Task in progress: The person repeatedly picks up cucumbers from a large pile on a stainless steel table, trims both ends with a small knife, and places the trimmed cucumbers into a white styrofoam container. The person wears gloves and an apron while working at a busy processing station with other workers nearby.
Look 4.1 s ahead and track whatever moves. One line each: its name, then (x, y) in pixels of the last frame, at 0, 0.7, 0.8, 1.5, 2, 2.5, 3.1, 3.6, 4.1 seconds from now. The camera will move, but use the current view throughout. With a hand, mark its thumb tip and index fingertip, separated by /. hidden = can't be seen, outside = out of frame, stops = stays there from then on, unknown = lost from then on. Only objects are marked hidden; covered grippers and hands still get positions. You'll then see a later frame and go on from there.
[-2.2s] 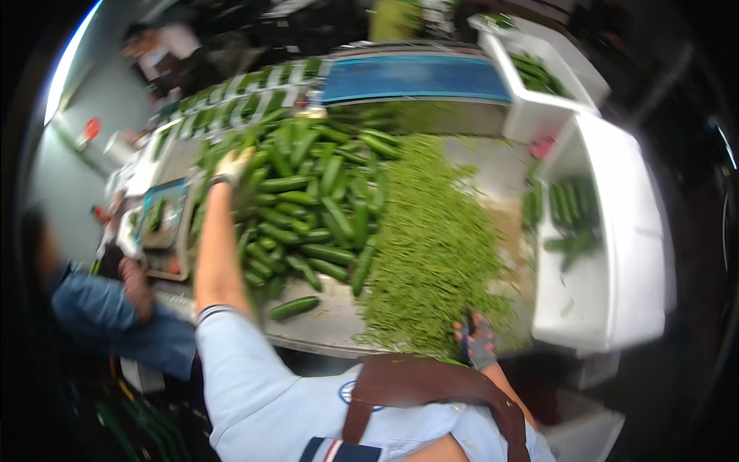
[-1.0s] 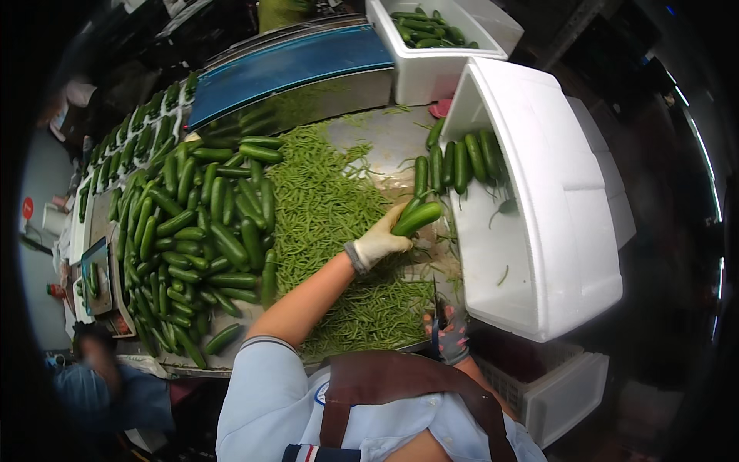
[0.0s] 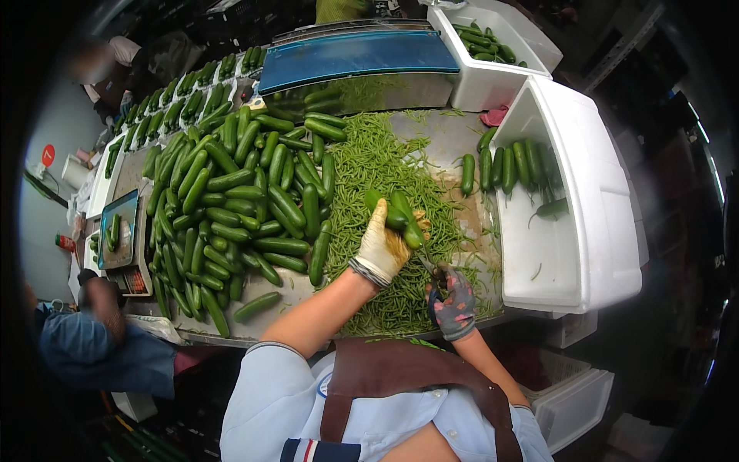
blue-handled scissors: (435, 277) (448, 292) (444, 303) (468, 294) (465, 295) (449, 295) (462, 279) (446, 283) (425, 282)
pair of green cucumbers: (396, 217) (218, 134) (183, 133) hidden hidden hidden hidden hidden hidden
pair of green cucumbers: (476, 172) (476, 172) (476, 172) (476, 172) (479, 189) (468, 191) (443, 237) (410, 251) (338, 234)
left hand: (380, 201)/(411, 204) (239, 145)/(228, 142) (199, 145)/(177, 142) (450, 182)/(466, 150) (460, 191)/(475, 173) (452, 201)/(458, 178) (426, 256)/(438, 217) (401, 274)/(406, 229) (336, 236)/(370, 224)
right hand: (433, 290)/(442, 269) (462, 283)/(449, 279) (458, 289)/(446, 284) (482, 289)/(457, 294) (476, 299)/(458, 301) (460, 288)/(449, 289) (461, 290)/(469, 270) (455, 276)/(445, 270) (434, 270)/(423, 273)

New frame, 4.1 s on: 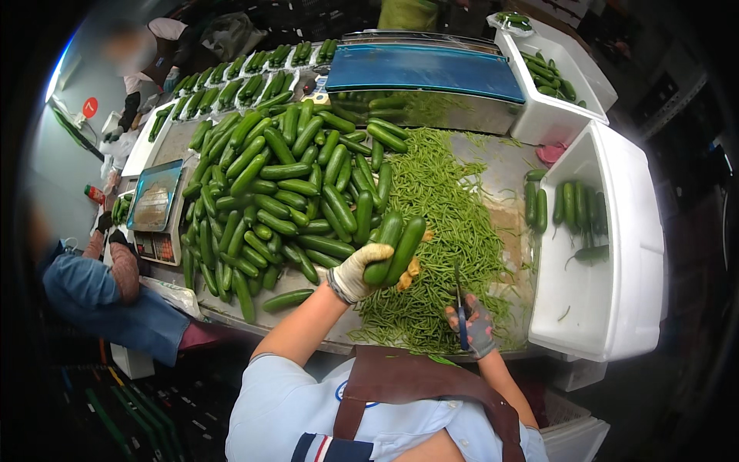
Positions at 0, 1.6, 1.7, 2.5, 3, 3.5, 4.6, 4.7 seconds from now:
blue-handled scissors: (460, 305) (449, 307) (447, 307) (443, 314) (434, 316) (454, 332) (488, 304) (485, 304)
pair of green cucumbers: (394, 248) (335, 166) (321, 157) (294, 187) (217, 212) hidden hidden hidden
pair of green cucumbers: (536, 208) (536, 208) (536, 208) (536, 208) (536, 208) (536, 208) (481, 227) (477, 232)
left hand: (391, 250)/(423, 243) (351, 187)/(345, 158) (338, 173)/(331, 146) (311, 200)/(289, 166) (234, 212)/(205, 204) (441, 212)/(444, 182) (475, 245)/(484, 211) (473, 249)/(482, 214)
right hand: (470, 295)/(459, 296) (463, 300)/(451, 302) (464, 300)/(451, 303) (455, 310)/(445, 314) (448, 311)/(432, 313) (456, 336)/(454, 319) (491, 305)/(490, 293) (487, 306)/(487, 293)

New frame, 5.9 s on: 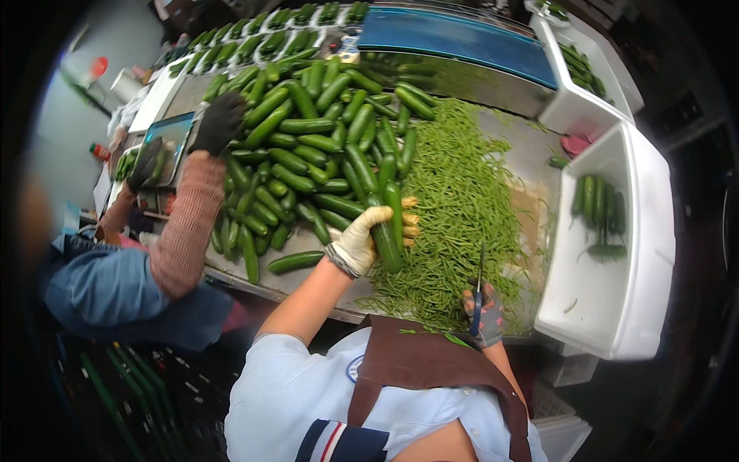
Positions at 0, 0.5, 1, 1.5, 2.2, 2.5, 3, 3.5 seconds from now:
blue-handled scissors: (478, 293) (466, 295) (479, 303) (491, 313) (515, 302) (514, 288) (495, 286) (483, 291)
pair of green cucumbers: (388, 228) (320, 232) hidden hidden hidden hidden hidden hidden
handful of green cucumbers: (583, 196) (583, 196) (583, 196) (578, 205) (545, 213) (508, 236) (480, 253) (454, 266)
left hand: (389, 210)/(411, 202) (326, 240)/(309, 208) (477, 222)/(491, 203) (577, 198)/(601, 201) (540, 231)/(545, 204) (505, 260)/(511, 226) (479, 283)/(490, 252) (449, 294)/(456, 265)
right hand: (493, 285)/(470, 290) (480, 287)/(472, 285) (499, 305)/(480, 297) (495, 315)/(473, 317) (524, 307)/(517, 295) (510, 301)/(522, 281) (489, 303)/(502, 280) (481, 304)/(483, 285)

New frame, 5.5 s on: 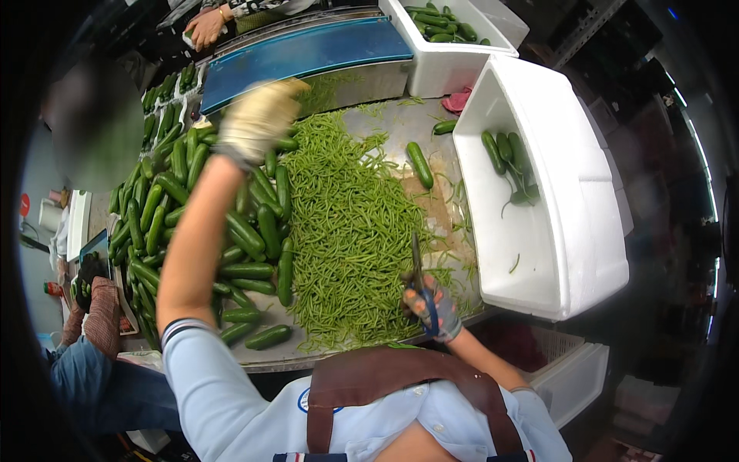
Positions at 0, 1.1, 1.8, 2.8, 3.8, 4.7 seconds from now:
blue-handled scissors: (420, 282) (445, 293) (446, 261) (405, 259) (400, 303) (407, 292)
pair of green cucumbers: (430, 150) (451, 121) (358, 189) (368, 295) (332, 286) hidden
left hand: (285, 101)/(297, 87) (448, 130)/(444, 120) (372, 193)/(373, 174) (369, 308)/(369, 278) (345, 307)/(345, 281) (259, 181)/(244, 158)
right hand: (426, 278)/(405, 278) (450, 285)/(426, 291) (456, 254)/(433, 266) (416, 248)/(398, 257) (397, 315)/(396, 292) (412, 283)/(403, 288)

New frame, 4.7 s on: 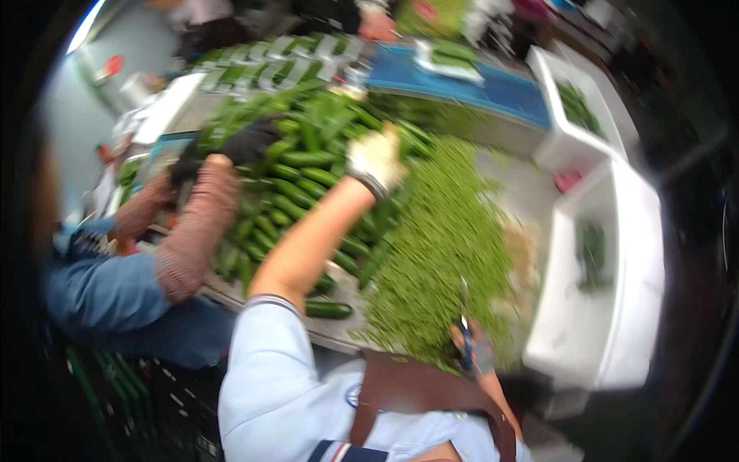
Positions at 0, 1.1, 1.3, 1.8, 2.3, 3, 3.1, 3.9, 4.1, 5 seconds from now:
blue-handled scissors: (465, 326) (469, 351) (473, 348) (490, 335) (496, 332) (462, 328) (468, 325) (478, 314) (454, 332) (465, 314)
handful of green cucumbers: (588, 245) (581, 251) (581, 248) (575, 242) (479, 237) (429, 285) (430, 286) (432, 290) (435, 273) (390, 172)
left hand: (395, 170)/(389, 143) (573, 251)/(600, 251) (565, 256)/(586, 239) (557, 254)/(574, 223) (484, 248)/(481, 228) (420, 317)/(434, 260) (418, 316)/(434, 263) (418, 318)/(435, 273) (424, 299)/(432, 253) (392, 158)/(407, 162)
right hand: (474, 320)/(463, 321) (492, 354)/(471, 355) (496, 350)/(477, 350) (503, 335)/(484, 335) (498, 335)/(486, 336) (455, 337)/(461, 314) (465, 332)/(463, 316) (473, 325)/(473, 314) (450, 340)/(454, 323) (474, 310)/(456, 309)

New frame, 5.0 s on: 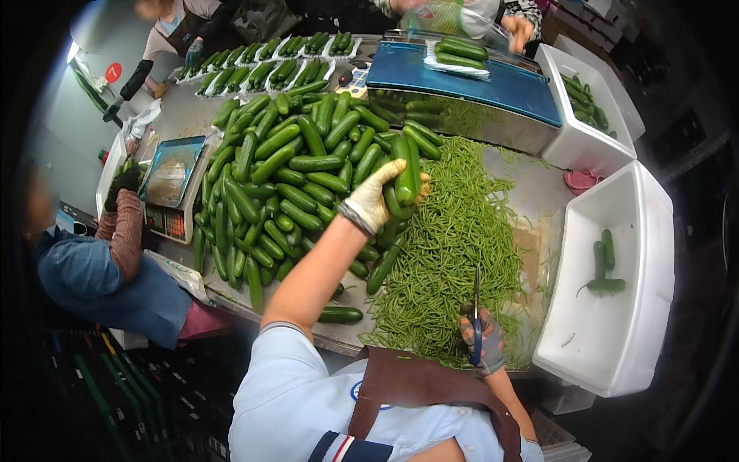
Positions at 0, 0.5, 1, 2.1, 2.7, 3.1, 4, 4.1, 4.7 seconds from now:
blue-handled scissors: (476, 316) (487, 341) (510, 361) hidden hidden hidden (497, 316) (489, 315) (463, 317)
three green cucumbers: (604, 264) (604, 264) (599, 262) (599, 271) (584, 283) (580, 282) (482, 260) (471, 267) (451, 266)
left hand: (404, 161)/(418, 164) (495, 182)/(495, 163) (595, 290)/(597, 272) (587, 266)/(604, 257) (581, 284)/(585, 282) (573, 290)/(579, 280) (477, 291)/(478, 263) (466, 299)/(466, 270) (444, 297)/(446, 271)
right hand: (485, 312)/(467, 311) (493, 338)/(482, 341) (513, 366)/(495, 362) (518, 344)/(504, 343) (517, 341)/(505, 340) (530, 339)/(518, 338) (485, 332)/(504, 312) (483, 332)/(495, 308) (456, 338)/(462, 313)

